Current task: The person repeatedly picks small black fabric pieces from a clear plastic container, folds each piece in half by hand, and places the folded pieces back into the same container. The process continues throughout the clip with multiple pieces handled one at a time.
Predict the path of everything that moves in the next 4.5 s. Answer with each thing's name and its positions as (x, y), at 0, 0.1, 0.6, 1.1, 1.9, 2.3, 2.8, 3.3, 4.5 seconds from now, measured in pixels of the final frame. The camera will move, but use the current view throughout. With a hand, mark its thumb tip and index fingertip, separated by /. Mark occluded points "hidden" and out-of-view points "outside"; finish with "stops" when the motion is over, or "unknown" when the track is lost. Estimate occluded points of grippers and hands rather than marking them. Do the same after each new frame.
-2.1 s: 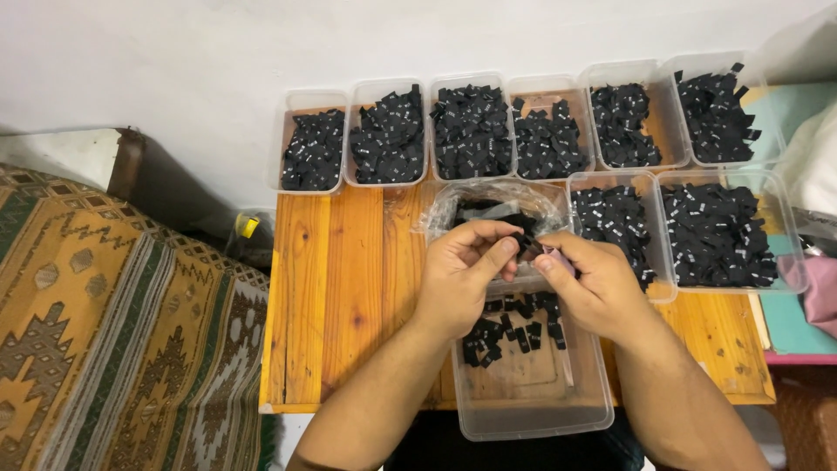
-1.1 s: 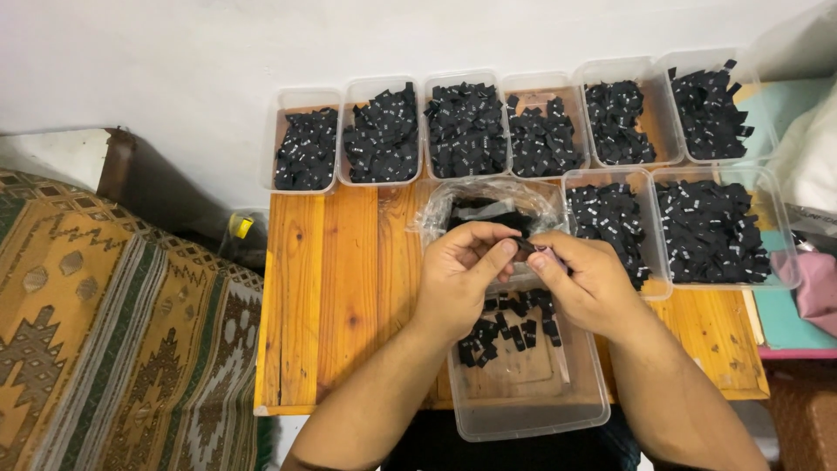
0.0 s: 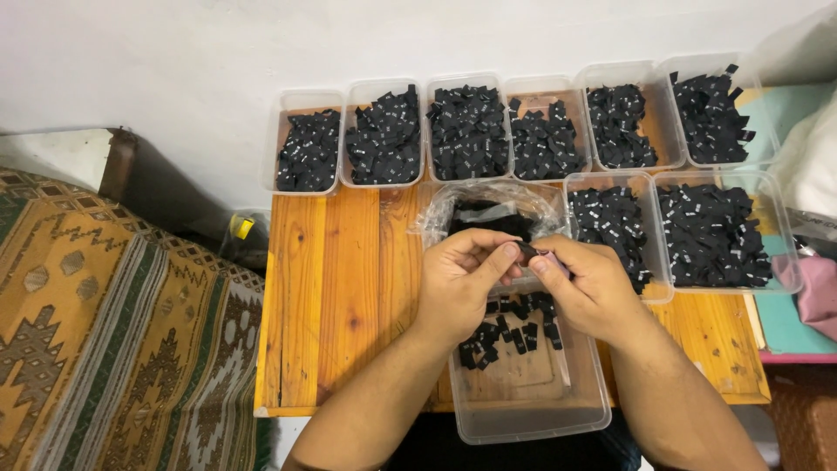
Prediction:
pink-handled thread snips: (552, 260) (552, 260) (554, 258) (554, 259) (557, 261) (556, 263) (575, 248) (638, 225) (653, 232)
small black fabric label: (524, 249) (525, 249) (525, 247) (526, 250) (527, 250) (526, 252) (503, 240) (536, 169) hidden
left hand: (516, 246)/(518, 240) (516, 246)/(518, 240) (514, 246)/(516, 239) (519, 251)/(523, 245) (515, 251)/(519, 244) (521, 253)/(524, 246) (487, 239)/(508, 227) (561, 160)/(566, 158) (549, 361)/(543, 364)
right hand: (534, 253)/(524, 261) (534, 253)/(524, 261) (539, 247)/(526, 261) (535, 251)/(525, 263) (537, 251)/(525, 265) (536, 253)/(524, 264) (544, 251)/(543, 237) (615, 212)/(607, 208) (625, 219)/(615, 220)

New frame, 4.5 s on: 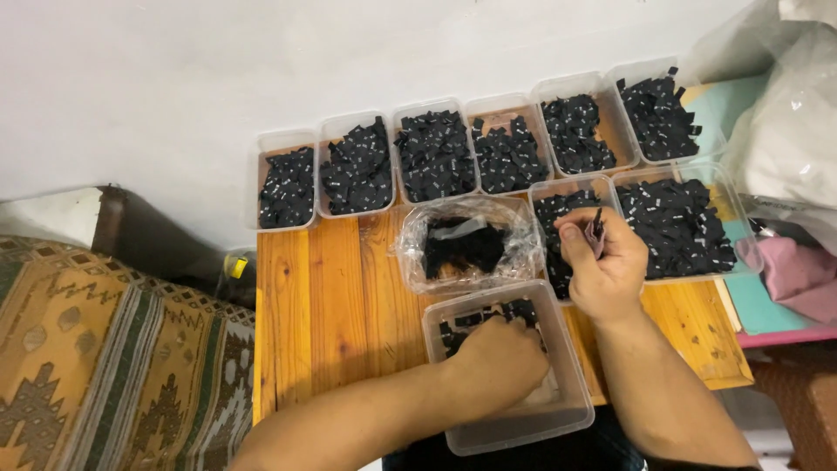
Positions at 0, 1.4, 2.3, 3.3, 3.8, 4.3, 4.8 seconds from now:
pink-handled thread snips: (595, 234) (542, 256) (545, 259) (543, 248) (547, 244) (547, 241) (539, 243)
left hand: (525, 368)/(519, 371) (482, 262)/(471, 256) (479, 264)/(468, 249) (449, 243)/(455, 253) (474, 263)/(475, 256) (475, 252)/(477, 246) (474, 252)/(479, 248)
right hand: (569, 225)/(560, 226) (501, 263)/(502, 251) (506, 266)/(511, 260) (508, 255)/(509, 255) (509, 254)/(509, 247) (507, 241)/(506, 236) (499, 246)/(504, 240)

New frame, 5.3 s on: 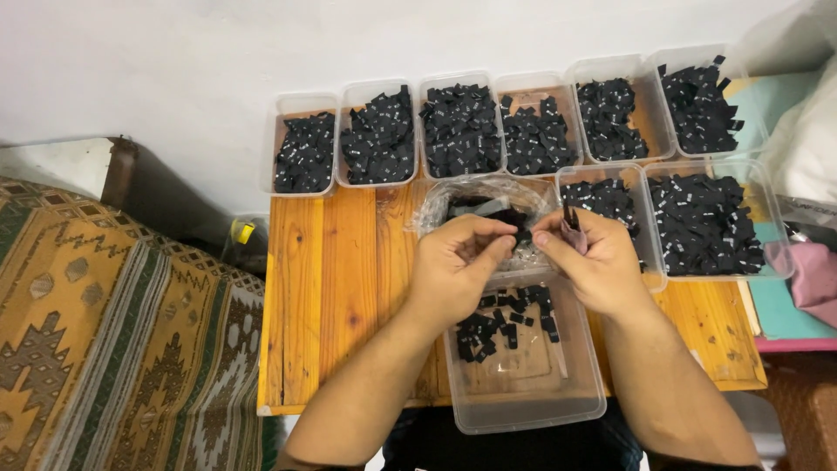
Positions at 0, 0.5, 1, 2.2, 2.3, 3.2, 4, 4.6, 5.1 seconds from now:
pink-handled thread snips: (573, 232) (574, 234) (564, 239) (544, 256) (544, 256) (548, 254) (545, 252) (550, 243) (553, 247)
small black fabric label: (523, 235) (522, 240) (517, 239) (512, 243) (512, 243) (511, 238) (515, 240) (506, 233) (510, 244)
left hand: (511, 238)/(511, 225) (514, 243)/(515, 227) (511, 240)/(510, 230) (501, 238)/(504, 233) (502, 240)/(505, 235) (500, 235)/(505, 230) (508, 236)/(510, 231) (500, 234)/(501, 228) (513, 254)/(504, 210)
right hand: (533, 230)/(534, 229) (531, 235)/(531, 229) (526, 237)/(527, 234) (524, 252)/(516, 252) (526, 252)/(516, 252) (527, 245)/(516, 249) (527, 249)/(516, 247) (536, 240)/(528, 233) (520, 245)/(517, 238)

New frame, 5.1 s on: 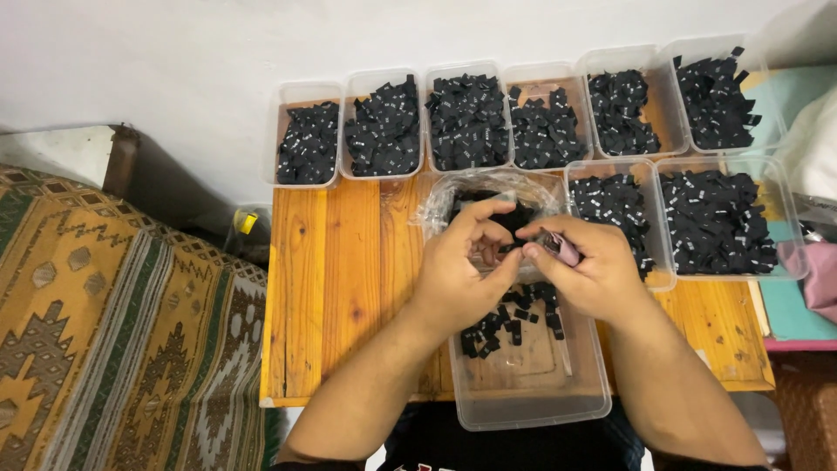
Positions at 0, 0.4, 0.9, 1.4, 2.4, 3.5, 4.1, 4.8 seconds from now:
small black fabric label: (518, 243) (520, 242) (496, 233) (518, 241) (517, 229) (525, 241) stops
left hand: (521, 254)/(513, 208) (513, 241)/(503, 204) (503, 237)/(489, 203) (512, 247)/(509, 216) (508, 231)/(510, 222) (516, 240)/(516, 233) stops

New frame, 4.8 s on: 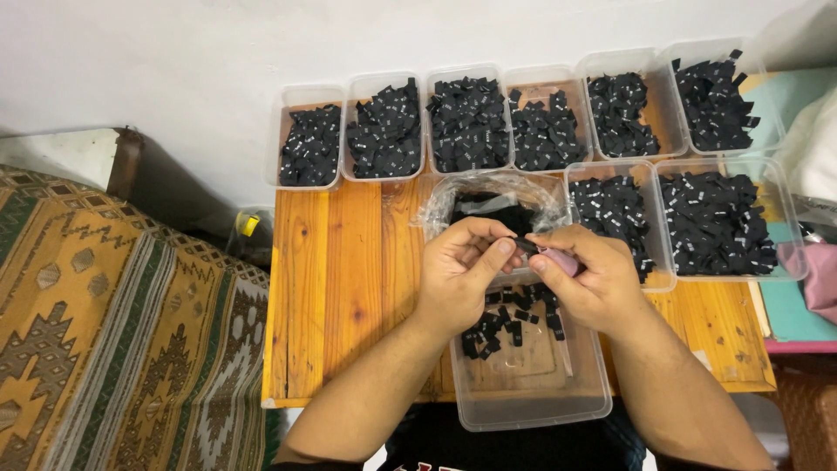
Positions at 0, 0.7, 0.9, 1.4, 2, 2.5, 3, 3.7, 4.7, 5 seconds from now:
small black fabric label: (522, 243) (522, 244) (522, 243) (522, 244) (525, 247) (524, 248) (523, 247) (522, 247) (518, 242) (502, 223)
left hand: (510, 240)/(512, 235) (513, 241)/(514, 236) (512, 242)/(513, 237) (510, 241)/(511, 236) (516, 245)/(515, 235) (520, 247)/(518, 237) (520, 248)/(519, 238) (520, 250)/(520, 241) (512, 242)/(512, 236) (489, 225)/(500, 218)

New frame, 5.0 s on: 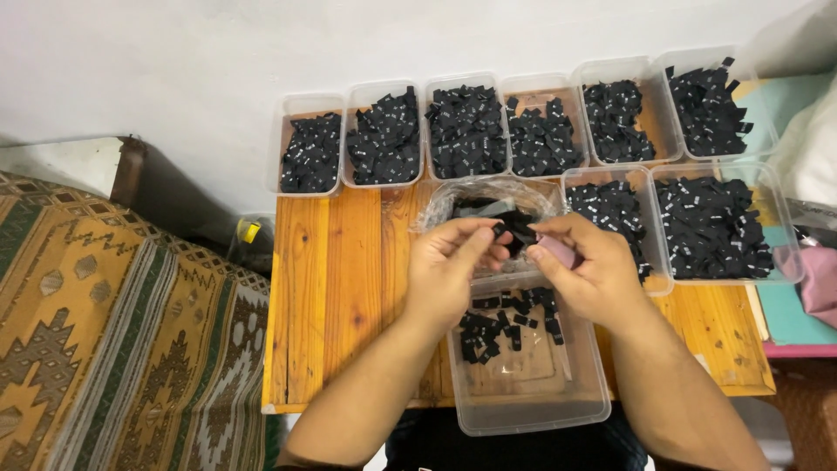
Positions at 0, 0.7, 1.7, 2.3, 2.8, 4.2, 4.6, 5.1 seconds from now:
pink-handled thread snips: (552, 247) (549, 245) (545, 247) (557, 241) (563, 241) (586, 247) (587, 250) (571, 245)
small black fabric label: (501, 229) (489, 225) (476, 215) (463, 213) (369, 165) hidden hidden hidden
left hand: (489, 231)/(499, 224) (450, 224)/(490, 214) (473, 226)/(474, 210) (462, 220)/(458, 201) (370, 169)/(369, 164) (489, 357)/(490, 378) (504, 356)/(531, 331) (510, 247)/(491, 243)
right hand: (533, 250)/(532, 232) (529, 251)/(529, 220) (529, 252)/(526, 233) (526, 241)/(534, 224) (537, 239)/(532, 226) (563, 232)/(554, 219) (559, 234)/(554, 219) (545, 236)/(539, 228)

